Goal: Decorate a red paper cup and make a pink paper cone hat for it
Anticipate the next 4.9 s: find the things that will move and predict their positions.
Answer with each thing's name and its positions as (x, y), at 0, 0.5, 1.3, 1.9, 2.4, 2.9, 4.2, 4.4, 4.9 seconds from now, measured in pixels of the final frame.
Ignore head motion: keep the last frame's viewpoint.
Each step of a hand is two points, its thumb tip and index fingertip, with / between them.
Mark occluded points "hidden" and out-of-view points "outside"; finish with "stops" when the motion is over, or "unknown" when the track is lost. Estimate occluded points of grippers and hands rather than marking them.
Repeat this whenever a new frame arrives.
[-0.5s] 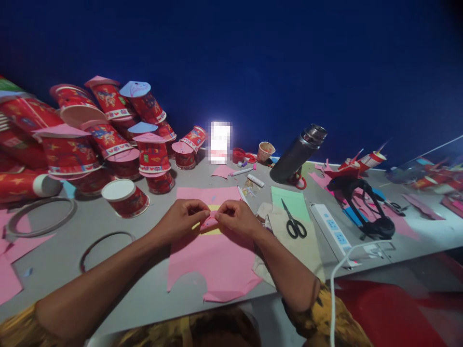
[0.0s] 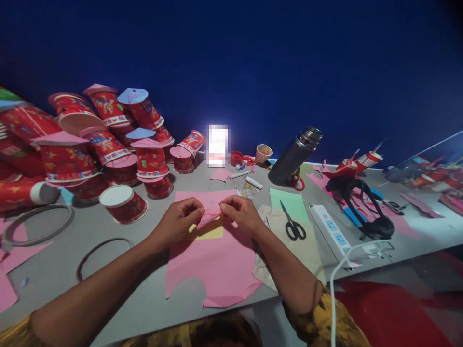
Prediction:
right hand: (218, 208)/(219, 209) (216, 213)/(216, 214) (218, 214)/(218, 217) (214, 217)/(215, 217) (210, 219)/(214, 220) (209, 218)/(214, 222) (214, 218)/(216, 220) (213, 217)/(215, 219) (221, 212)/(220, 202)

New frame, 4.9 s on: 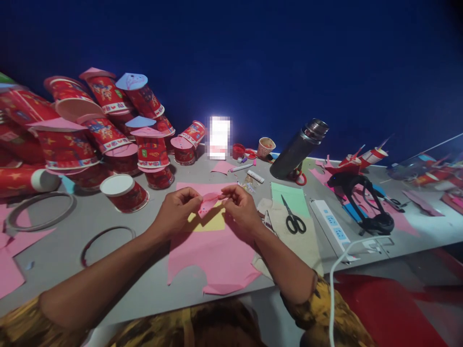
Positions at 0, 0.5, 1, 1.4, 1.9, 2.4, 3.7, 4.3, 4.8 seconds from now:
pink paper circle: (209, 202) (208, 196) (212, 200) (212, 195) (216, 211) (213, 190) (200, 186) (183, 176) (189, 180)
black scissors: (292, 218) (292, 218) (292, 218) (292, 218) (292, 218) (292, 218) (295, 212) (209, 206) (209, 208)
left hand: (203, 200)/(200, 206) (203, 189)/(199, 198) (208, 205)/(200, 206) (199, 198)/(202, 201) (211, 209)/(208, 201) (217, 206)/(209, 211) (204, 197)/(196, 204) (188, 186)/(191, 183) (193, 190)/(196, 190)
right hand: (222, 204)/(220, 194) (221, 202)/(223, 201) (224, 197)/(227, 197) (228, 200)/(225, 196) (215, 208)/(218, 206) (220, 198)/(227, 195) (290, 215)/(291, 220) (202, 219)/(219, 220) (204, 221)/(218, 221)

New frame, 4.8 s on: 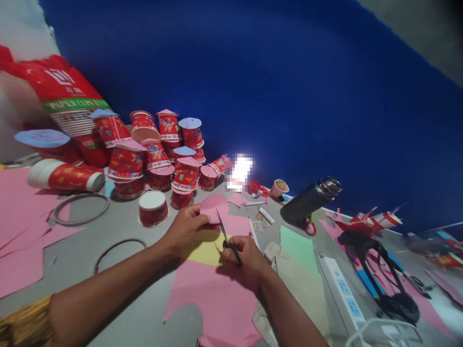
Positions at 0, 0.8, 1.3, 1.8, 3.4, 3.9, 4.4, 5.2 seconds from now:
pink paper circle: (214, 208) (214, 211) (213, 212) (213, 213) (216, 223) (215, 227) (225, 221) (224, 230)
black scissors: (227, 241) (226, 243) (225, 244) (226, 245) (291, 255) (299, 261) (292, 247) (299, 263)
left hand: (216, 219)/(217, 219) (216, 212)/(211, 212) (216, 215)/(214, 215) (215, 215)/(211, 219) (214, 223)/(209, 224) (215, 226)/(213, 224) (222, 225)/(218, 229) (219, 212)/(218, 221)
right hand: (217, 253)/(228, 256) (214, 257)/(229, 261) (213, 258)/(229, 263) (214, 260)/(230, 261) (291, 263)/(293, 262) (296, 267)/(306, 273) (284, 254)/(282, 267) (231, 232)/(237, 244)

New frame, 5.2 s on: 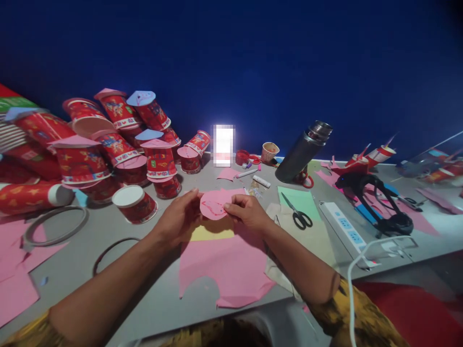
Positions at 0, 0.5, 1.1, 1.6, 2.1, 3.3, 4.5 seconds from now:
pink paper circle: (215, 204) (216, 207) (213, 214) (213, 220) (211, 228) (217, 219) (214, 212)
left hand: (204, 189)/(206, 198) (213, 199)/(205, 203) (212, 201)/(206, 212) (215, 206)/(204, 217) (220, 211)/(208, 218) (220, 209)/(212, 211) (214, 212)/(217, 211)
right hand: (221, 205)/(232, 214) (224, 202)/(230, 211) (217, 206)/(226, 214) (215, 213)/(225, 220) (214, 219)/(223, 222) (218, 213)/(223, 210) (263, 182)/(265, 181)

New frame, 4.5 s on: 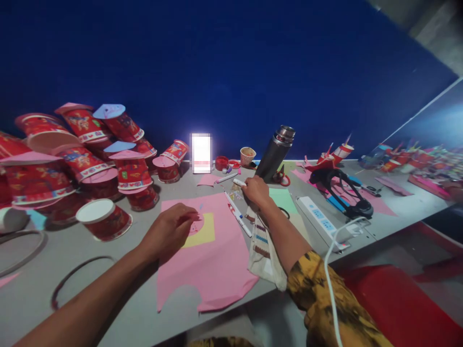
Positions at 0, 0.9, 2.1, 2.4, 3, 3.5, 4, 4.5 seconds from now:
white glue stick: (240, 183) (207, 210) (208, 208) (204, 210) (204, 206) (201, 214) (215, 196) (215, 197)
left hand: (193, 220)/(197, 219) (191, 227)/(197, 230) (192, 228)/(197, 232) (191, 228)/(197, 232) (193, 228)/(196, 231) (192, 228)/(192, 231) (192, 227)/(197, 206) (189, 214)/(186, 205)
right hand: (243, 186)/(245, 185) (205, 212)/(203, 211) (205, 210)/(205, 208) (202, 214)/(203, 212) (202, 209)/(203, 209) (198, 219)/(199, 219) (211, 199)/(209, 193) (217, 201)/(217, 196)

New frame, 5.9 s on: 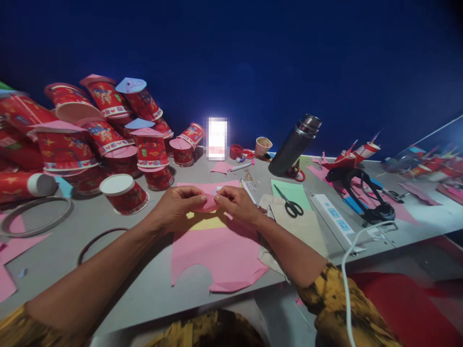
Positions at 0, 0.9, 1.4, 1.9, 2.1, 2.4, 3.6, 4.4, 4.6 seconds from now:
pink paper circle: (208, 200) (206, 203) (205, 204) (206, 204) (206, 204) (206, 207) (208, 199) (214, 194) (218, 192)
left hand: (212, 200)/(205, 200) (211, 201)/(202, 204) (205, 186)/(199, 198) unknown
right hand: (216, 198)/(223, 205) (214, 198)/(221, 207) (213, 197)/(220, 206) (212, 200)/(219, 208) (211, 201)/(219, 208) (211, 201)/(220, 208) (215, 200)/(220, 204) (222, 196)/(221, 199) (225, 195)/(225, 196)

